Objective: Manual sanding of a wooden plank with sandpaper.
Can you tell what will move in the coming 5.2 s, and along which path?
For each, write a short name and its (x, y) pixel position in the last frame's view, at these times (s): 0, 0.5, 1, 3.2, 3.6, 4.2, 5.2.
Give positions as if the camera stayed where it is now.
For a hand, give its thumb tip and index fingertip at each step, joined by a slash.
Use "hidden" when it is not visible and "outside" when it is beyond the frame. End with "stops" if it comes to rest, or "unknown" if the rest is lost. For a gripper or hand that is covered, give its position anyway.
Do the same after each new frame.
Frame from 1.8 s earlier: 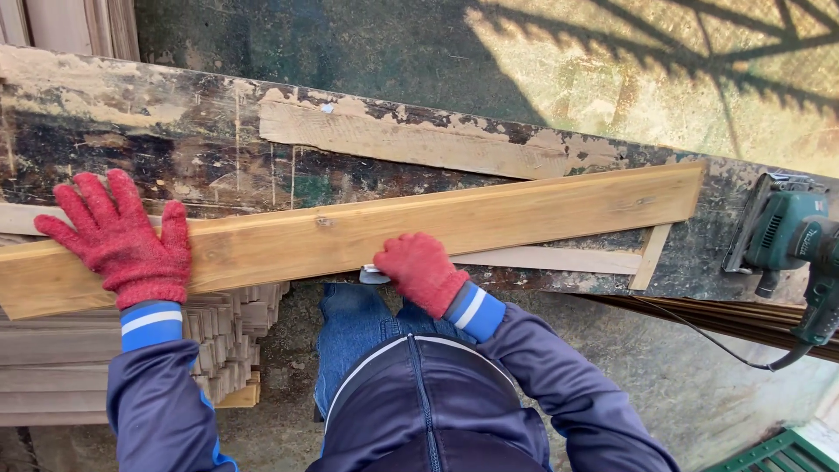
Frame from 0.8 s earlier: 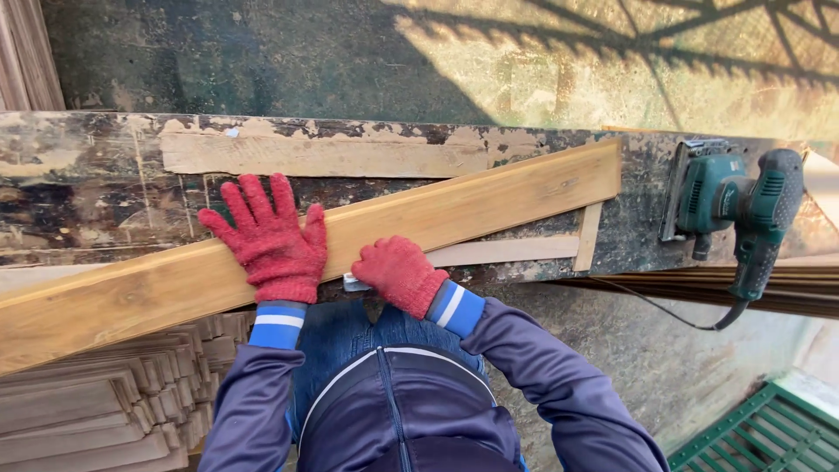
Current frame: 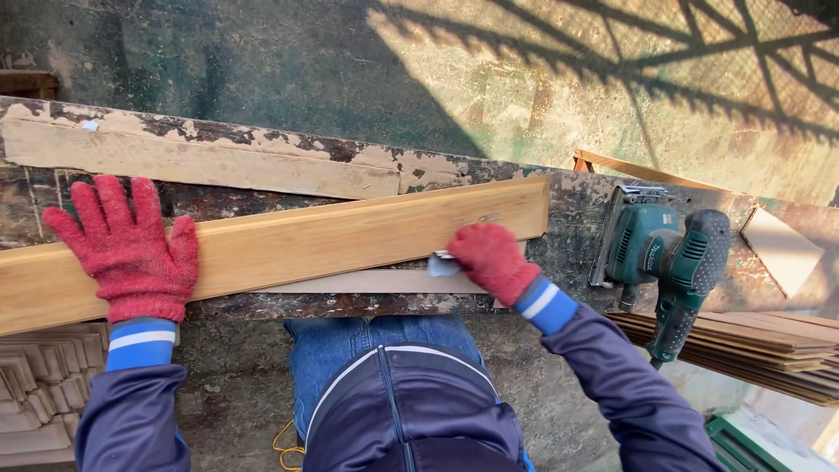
long honey-colored wooden plank: (275, 248) (293, 245) (290, 244) hidden outside outside outside
folded light-blue sandpaper: (444, 264) (509, 233) (481, 261) (49, 253) (70, 246) outside outside
right hand: (465, 251)/(459, 248) (523, 232)/(527, 233) (489, 248)/(491, 247) (80, 293)/(28, 242) (65, 269)/(49, 233) outside outside

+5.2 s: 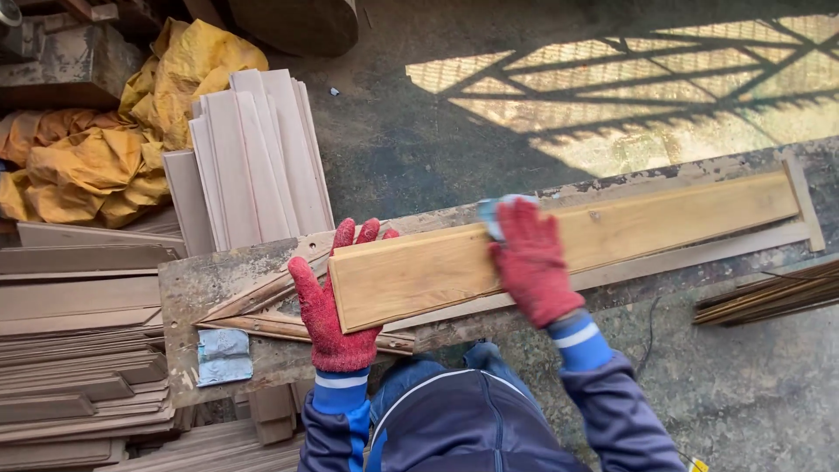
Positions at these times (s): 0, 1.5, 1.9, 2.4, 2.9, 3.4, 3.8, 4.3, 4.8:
long honey-colored wooden plank: (590, 236) (565, 246) (540, 258) (577, 248) (572, 247) stops
folded light-blue sandpaper: (503, 216) (468, 266) (602, 219) (588, 239) (556, 271) (600, 256) (595, 253) (621, 246) (582, 256)
left hand: (289, 263)/(347, 224) (328, 287)/(336, 283) (319, 302)/(313, 298) (320, 276)/(323, 274) (319, 274)/(325, 279) (317, 271)/(322, 278) (314, 268)/(316, 273) (319, 267)/(324, 275) (321, 269)/(328, 275)
right hand: (487, 246)/(498, 204) (446, 315)/(458, 252) (579, 229)/(591, 208) (556, 273)/(586, 227) (536, 299)/(547, 259) (586, 276)/(594, 247) (581, 270)/(588, 241) (604, 261)/(612, 240) (565, 261)/(567, 245)

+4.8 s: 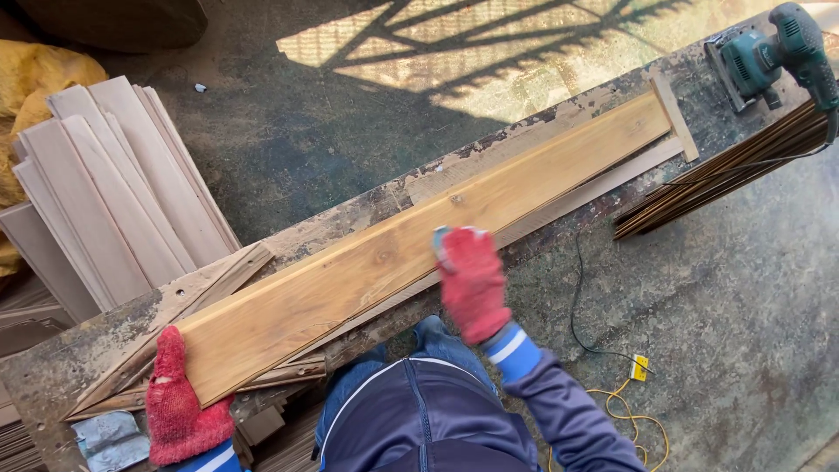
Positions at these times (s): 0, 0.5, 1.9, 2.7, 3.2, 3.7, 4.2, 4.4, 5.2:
long honey-colored wooden plank: (452, 227) (447, 225) (416, 237) (412, 241) (418, 241) (418, 241) (422, 238) (432, 239) (440, 235)
folded light-blue sandpaper: (454, 244) (418, 234) (276, 317) (257, 364) (197, 392) (339, 275) (222, 347) (225, 354) (400, 268)
left hand: (164, 338)/(190, 331) (146, 341)/(194, 314) (111, 365)/(190, 297) (114, 367)/(191, 300) (111, 367)/(195, 300) (119, 368)/(192, 303) (120, 374)/(195, 304) (110, 378)/(190, 307) (120, 374)/(192, 308)
right hand: (439, 253)/(436, 237) (396, 263)/(403, 224) (285, 356)/(255, 318) (275, 401)/(235, 371) (205, 443)/(174, 398) (334, 312)/(315, 280) (241, 387)/(196, 352) (243, 394)/(202, 354) (390, 301)/(387, 264)

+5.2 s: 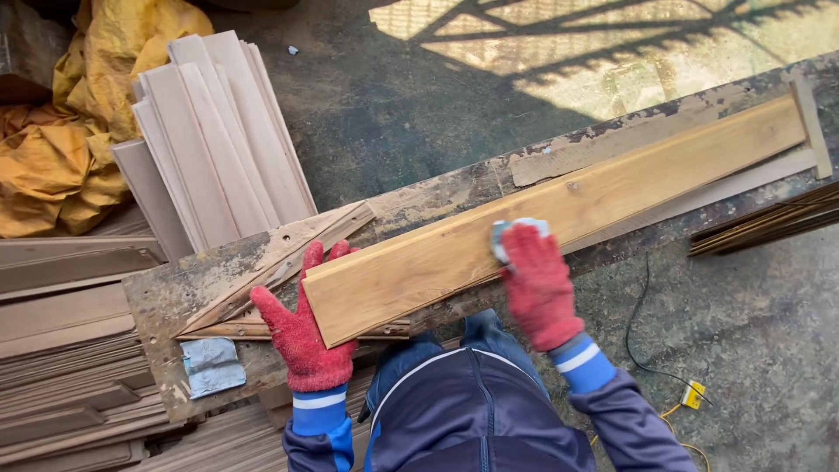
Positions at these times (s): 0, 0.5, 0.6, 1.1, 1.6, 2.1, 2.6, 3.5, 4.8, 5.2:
long honey-colored wooden plank: (570, 210) (579, 206) (571, 207) (575, 213) (568, 217) (559, 216) (545, 226) (567, 245) (570, 217) (548, 233)
folded light-blue sandpaper: (516, 239) (393, 278) (496, 233) (397, 294) (357, 331) (362, 314) (356, 329) (393, 327) (409, 288) (608, 217)
left hand: (254, 296)/(313, 248) (249, 291)/(312, 243) (252, 294)/(313, 247) (258, 300)/(316, 243) (255, 299)/(320, 245) (251, 294)/(315, 245) (259, 312)/(321, 264) (269, 356)/(331, 291) (314, 293)/(329, 266) (335, 313)/(335, 302)
right hand: (500, 271)/(504, 233) (387, 319)/(377, 273) (476, 268)/(477, 231) (400, 324)/(388, 286) (378, 370)/(343, 327) (370, 351)/(346, 313) (380, 363)/(339, 342) (411, 361)/(380, 332) (408, 329)/(399, 284) (616, 225)/(594, 214)

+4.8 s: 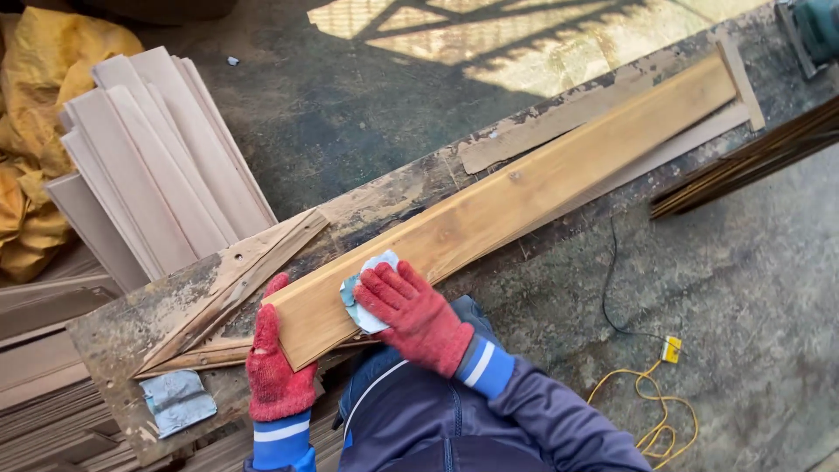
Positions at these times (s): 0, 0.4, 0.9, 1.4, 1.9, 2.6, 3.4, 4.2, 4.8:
long honey-colored wooden plank: (518, 197) (506, 215) (526, 201) (527, 194) (529, 198) (529, 193) (509, 200) (507, 209) (507, 207)
folded light-blue sandpaper: (368, 291) (559, 191) (579, 171) (583, 161) (599, 154) (508, 212) (591, 161) (576, 164) (568, 163)
left hand: (266, 311)/(283, 281) (301, 327)/(301, 316) (293, 294)/(292, 291) (412, 219)/(382, 209) (414, 221)/(385, 210) (414, 221)/(382, 210) (411, 226)/(377, 248) (405, 231)/(372, 248) (402, 231)/(370, 245)
right hand: (374, 332)/(357, 289) (567, 198)/(547, 190) (575, 182)/(574, 170) (572, 183)/(571, 163) (588, 173)/(589, 153) (504, 234)/(493, 211) (610, 172)/(579, 172) (589, 174)/(567, 176) (582, 173)/(557, 174)

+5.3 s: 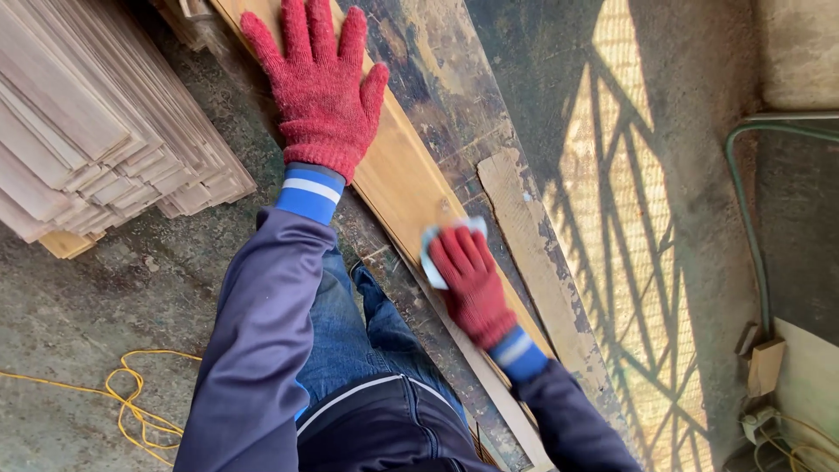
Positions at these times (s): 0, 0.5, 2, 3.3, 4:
long honey-colored wooden plank: (430, 226) (433, 235) (440, 234) (356, 109) (334, 58)
folded light-blue sandpaper: (450, 250) (413, 166) (484, 315) outside outside
left hand: (382, 64)/(350, 3) (383, 63)/(352, 10) (385, 68)/(353, 8) outside outside
right hand: (435, 274)/(431, 241) (393, 196)/(393, 153) (468, 333)/(471, 305) outside outside

